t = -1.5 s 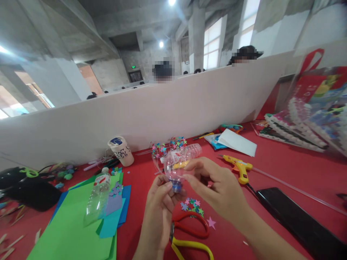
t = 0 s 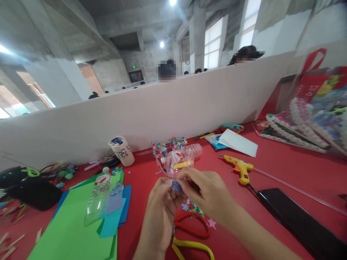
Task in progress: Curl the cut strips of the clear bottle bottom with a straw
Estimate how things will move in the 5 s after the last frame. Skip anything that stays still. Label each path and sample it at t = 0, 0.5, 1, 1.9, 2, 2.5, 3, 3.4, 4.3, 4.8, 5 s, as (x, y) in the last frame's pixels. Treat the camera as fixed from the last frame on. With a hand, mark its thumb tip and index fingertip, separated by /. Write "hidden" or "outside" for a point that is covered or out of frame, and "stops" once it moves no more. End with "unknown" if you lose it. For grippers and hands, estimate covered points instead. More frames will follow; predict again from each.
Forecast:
right hand: (181, 180)/(178, 185) (182, 181)/(180, 185) (187, 176)/(182, 177) (183, 180)/(180, 183) (182, 181)/(178, 184) (181, 182)/(178, 182) (184, 179)/(181, 183) (185, 178)/(178, 177) (182, 182)/(182, 188) (189, 174)/(184, 177) (188, 171)/(183, 175)

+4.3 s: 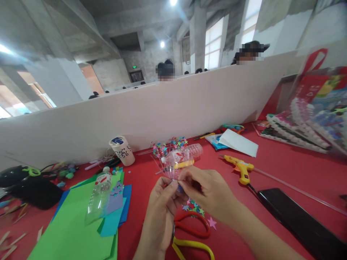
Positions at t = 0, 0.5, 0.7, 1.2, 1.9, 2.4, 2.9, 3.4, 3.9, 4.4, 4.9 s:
left hand: (178, 181)/(173, 185) (177, 180)/(173, 180) (178, 181)/(172, 181) (176, 179)/(173, 183) (176, 180)/(173, 185) (173, 181)/(173, 178) (174, 182)/(171, 178) (176, 181)/(172, 181) (176, 180)/(172, 179) (175, 179)/(172, 179) (175, 179)/(176, 181)
right hand: (182, 182)/(182, 187) (189, 174)/(184, 176) (189, 171)/(184, 175) (185, 178)/(183, 182) (182, 182)/(183, 189) (186, 177)/(184, 182) (188, 176)/(182, 173) (185, 176)/(180, 175) (185, 175)/(179, 173) (184, 176)/(177, 176) (182, 179)/(181, 183)

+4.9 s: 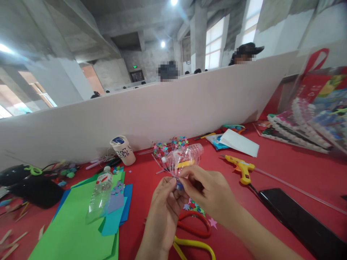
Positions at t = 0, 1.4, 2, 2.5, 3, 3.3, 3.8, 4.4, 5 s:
clear bottle piece cut into strips, with blue neck ring: (177, 176) (176, 176) (176, 176) (176, 176) (176, 177) (175, 176) (165, 176) (175, 174) (178, 175)
left hand: (176, 178)/(177, 180) (173, 181)/(171, 182) (173, 177)/(176, 181) (174, 179)/(174, 181) (174, 181)/(172, 180) (171, 181)/(169, 176) (163, 180)/(162, 165) (174, 176)/(174, 174) (177, 178)/(177, 178)
right hand: (183, 178)/(182, 183) (187, 176)/(182, 175) (186, 176)/(184, 181) (185, 180)/(181, 185) (187, 179)/(186, 184) (193, 180)/(190, 185) (195, 190)/(194, 198) (188, 179)/(182, 183) (189, 176)/(183, 179)

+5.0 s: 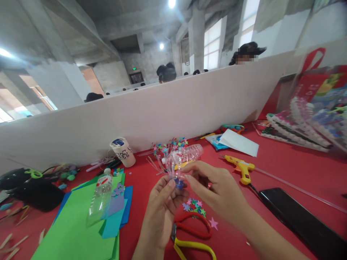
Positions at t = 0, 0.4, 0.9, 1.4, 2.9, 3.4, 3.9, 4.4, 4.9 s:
right hand: (188, 177)/(182, 180) (188, 178)/(179, 172) (187, 175)/(180, 174) (183, 180)/(179, 184) (189, 175)/(183, 177) (184, 180)/(182, 184) (183, 186)/(178, 190) (183, 183)/(180, 185) (190, 181)/(184, 184)

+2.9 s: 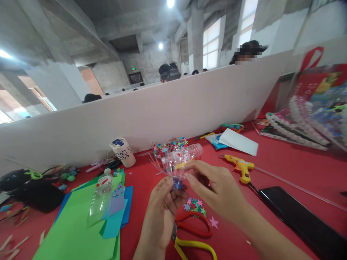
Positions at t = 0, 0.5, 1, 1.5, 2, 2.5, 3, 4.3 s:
right hand: (189, 175)/(183, 177) (184, 179)/(182, 184) (183, 186)/(178, 190) (183, 182)/(180, 185) (190, 180)/(184, 184) (189, 177)/(178, 172) (189, 178)/(184, 178) (184, 182)/(180, 190)

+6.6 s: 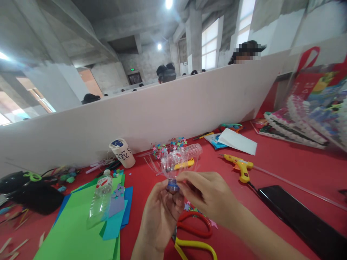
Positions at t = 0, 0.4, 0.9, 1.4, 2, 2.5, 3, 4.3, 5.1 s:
clear bottle piece cut into strips, with blue neck ring: (172, 177) (172, 177) (173, 176) (171, 176) (173, 176) (174, 177) (174, 177) (164, 182) (169, 188)
left hand: (170, 182)/(174, 185) (168, 183)/(177, 185) (169, 183)/(174, 188) (168, 180)/(172, 187) (168, 183)/(174, 190) (173, 181)/(175, 187) (169, 183)/(180, 187) (167, 191)/(161, 171) (171, 195)/(171, 176)
right hand: (184, 183)/(178, 186) (188, 176)/(184, 180) (186, 181)/(183, 184) (184, 183)/(180, 191) (194, 180)/(192, 181) (183, 183)/(178, 187) (188, 177)/(184, 179) (189, 192)/(180, 193) (190, 159)/(193, 168)

